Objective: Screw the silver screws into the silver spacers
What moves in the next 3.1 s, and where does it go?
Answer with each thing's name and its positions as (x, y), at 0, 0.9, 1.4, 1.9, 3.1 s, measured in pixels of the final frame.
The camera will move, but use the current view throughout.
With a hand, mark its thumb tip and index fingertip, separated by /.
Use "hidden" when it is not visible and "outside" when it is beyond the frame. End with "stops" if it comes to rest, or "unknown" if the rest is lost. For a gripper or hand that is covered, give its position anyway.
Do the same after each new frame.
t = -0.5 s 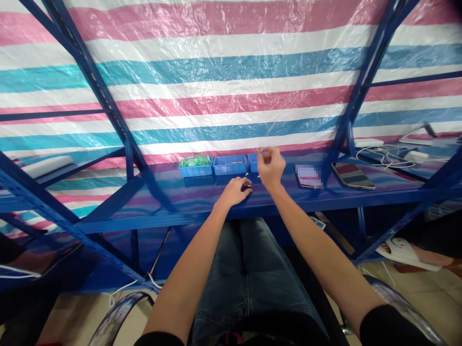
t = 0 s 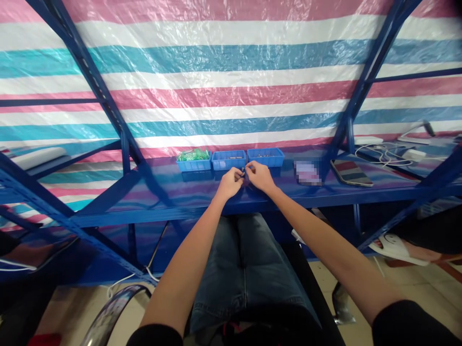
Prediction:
small silver screw: (245, 168) (237, 173) (237, 170) (238, 170) hidden
small silver spacer: (242, 175) (234, 174) (235, 170) (235, 170) (231, 169)
left hand: (241, 180)/(242, 175) (235, 171)/(229, 162) (237, 169)/(238, 169) stops
right hand: (247, 170)/(245, 169) (238, 177)/(237, 174) (238, 174)/(236, 169) (241, 172)/(234, 170) (242, 174)/(240, 169)

